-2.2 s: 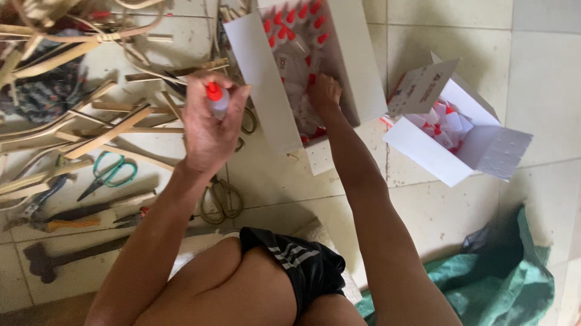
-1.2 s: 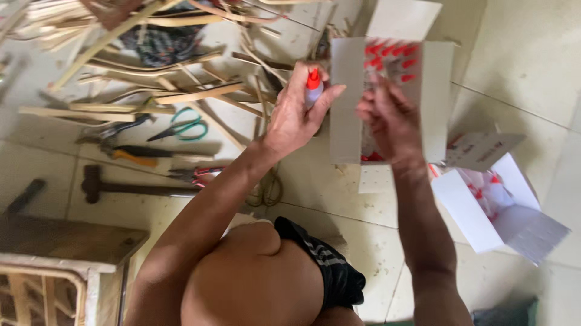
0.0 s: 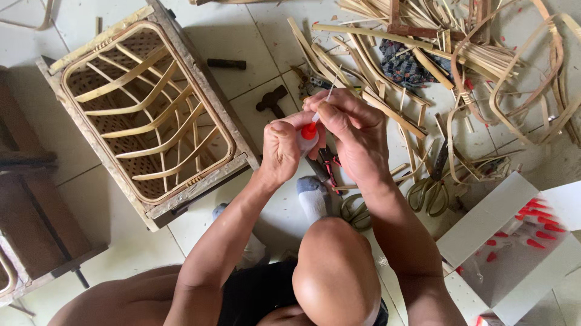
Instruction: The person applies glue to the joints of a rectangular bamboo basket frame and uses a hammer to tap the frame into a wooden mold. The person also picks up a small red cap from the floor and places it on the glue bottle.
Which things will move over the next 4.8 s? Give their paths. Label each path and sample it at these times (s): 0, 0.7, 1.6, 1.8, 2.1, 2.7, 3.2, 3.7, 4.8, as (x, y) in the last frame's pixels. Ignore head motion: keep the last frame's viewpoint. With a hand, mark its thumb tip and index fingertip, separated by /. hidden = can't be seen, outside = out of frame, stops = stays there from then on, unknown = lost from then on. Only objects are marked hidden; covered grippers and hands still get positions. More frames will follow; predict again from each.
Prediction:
glue bottle with red cap: (308, 137) (289, 130) (253, 106) (247, 105) (249, 109) (253, 135) (249, 148) (243, 149) (240, 133)
thin clear glue nozzle tip: (326, 100) (299, 98) (229, 90) (221, 76) (235, 71) (234, 89) (216, 88) (204, 85) hidden
green-handled scissors: (352, 133) (352, 133) (352, 133) (354, 117) (367, 117) (291, 129) (271, 127) (262, 122) (388, 125)
left hand: (279, 123)/(329, 118) (265, 123)/(307, 111) (256, 98)/(239, 76) (262, 98)/(228, 76) (240, 102)/(240, 78) (244, 125)/(230, 95) (231, 126)/(218, 98) (223, 124)/(209, 96) (217, 109)/(212, 79)
right hand: (327, 113)/(321, 108) (299, 111)/(296, 93) (367, 112)/(370, 103) (363, 131)/(365, 117) (359, 124)/(369, 120) (272, 151)/(294, 115) (262, 150)/(272, 118) (254, 144)/(265, 110) (381, 128)/(395, 126)

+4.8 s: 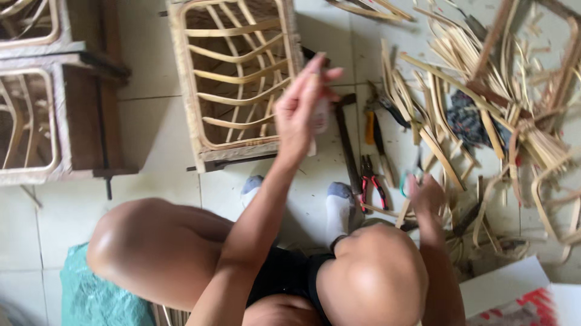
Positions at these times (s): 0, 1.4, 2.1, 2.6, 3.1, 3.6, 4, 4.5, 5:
glue bottle with red cap: (319, 110) outside (226, 6) (220, 5) (238, 1) outside outside outside (295, 37)
thin clear glue nozzle tip: hidden hidden (207, 13) (202, 12) (221, 8) (234, 2) outside outside (284, 19)
left hand: (314, 82)/(319, 58) (182, 15)/outside (198, 53)/(174, 36) (199, 54)/(182, 40) (199, 56)/(183, 40) stops
right hand: (409, 171)/(420, 176) (248, 12)/outside (229, 19)/outside (224, 16)/outside (240, 13)/outside (258, 6)/outside (278, 3)/outside (285, 10)/(290, 1) (291, 29)/(298, 45)

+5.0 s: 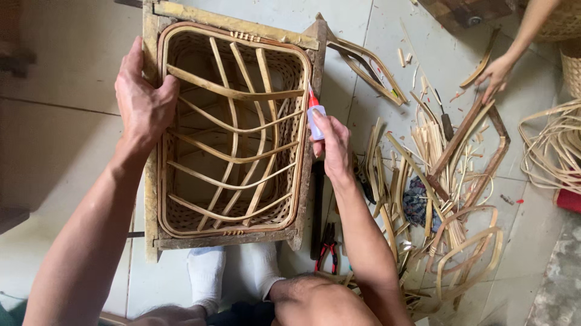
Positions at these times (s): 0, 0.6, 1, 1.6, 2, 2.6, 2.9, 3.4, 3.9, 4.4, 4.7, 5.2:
glue bottle with red cap: (317, 120) (316, 154) (311, 148) (308, 186) (309, 211) (311, 223) (314, 241) (306, 250) (322, 235) (321, 242) (310, 244) (294, 247)
thin clear glue nozzle tip: (310, 90) (314, 120) (308, 116) (303, 155) (305, 183) (307, 194) (311, 211) (302, 222) (296, 228) (293, 234) (282, 236) (263, 238)
left hand: (165, 79)/(135, 37) (166, 77)/(136, 35) (161, 78)/(132, 30) (162, 79)/(155, 59) (171, 100)/(161, 89) (227, 257)/(210, 226) (228, 254)/(211, 222) (227, 253)/(209, 221) (184, 237)/(159, 209) stops
right hand: (320, 116)/(313, 124) (321, 148)/(312, 154) (315, 144)/(310, 154) (310, 183)/(306, 193) (310, 210)/(307, 217) (311, 221)/(309, 230) (314, 241)/(308, 241) (308, 247)/(301, 253) (319, 245)/(327, 225) (320, 250)/(324, 232) (309, 251)/(312, 235) (294, 255)/(296, 241)

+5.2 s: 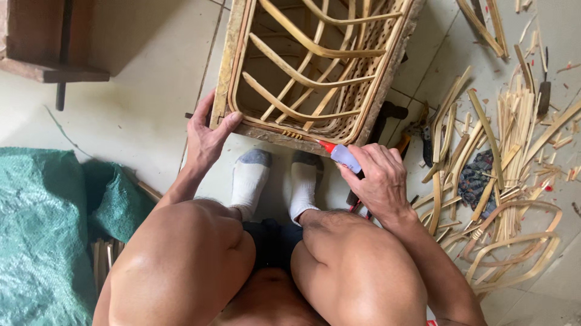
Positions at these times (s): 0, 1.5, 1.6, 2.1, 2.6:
glue bottle with red cap: (344, 157) (275, 135) (270, 134) (269, 79) (225, 54)
thin clear glue nozzle tip: (315, 140) (239, 124) (235, 124) (239, 97) (215, 82)
left hand: (238, 116)/(220, 88) (205, 108)/(213, 93) stops
right hand: (341, 167)/(349, 150) (277, 147)/(280, 126) (271, 146)/(275, 127) (278, 85)/(269, 65) (228, 39)/(217, 34)

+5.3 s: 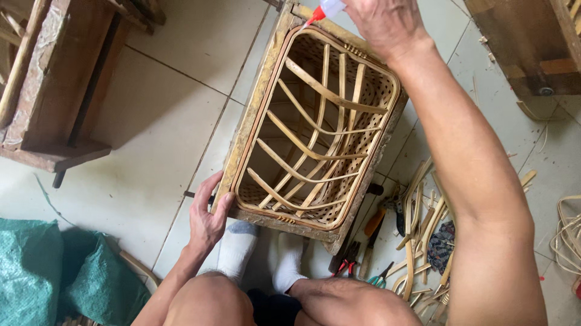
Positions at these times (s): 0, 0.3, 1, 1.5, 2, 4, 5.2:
glue bottle with red cap: hidden (333, 10) (359, 53) (386, 70) (398, 81) hidden (433, 155)
thin clear glue nozzle tip: hidden (304, 25) (330, 35) (359, 51) (372, 61) hidden hidden
left hand: (230, 194)/(221, 173) (229, 194)/(221, 172) (228, 193)/(220, 170) (227, 192)/(220, 171) (225, 191)/(218, 171) (214, 187)/(216, 174) (94, 208)/(90, 196)

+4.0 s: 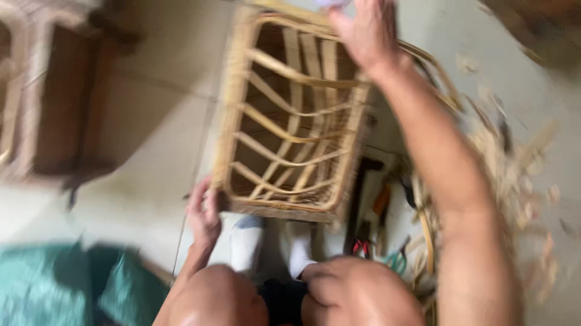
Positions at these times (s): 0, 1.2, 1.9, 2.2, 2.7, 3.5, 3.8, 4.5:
glue bottle with red cap: hidden (435, 121) (435, 121) (440, 123) (380, 155) (372, 151) (364, 182) (382, 153)
thin clear glue nozzle tip: hidden hidden hidden hidden (355, 129) (350, 125) (345, 155) (368, 123)
left hand: (209, 190)/(210, 178) (105, 224)/(101, 215) (165, 206)/(161, 196) (160, 210)/(147, 202) (161, 205)/(147, 197) (161, 202)/(146, 196) stops

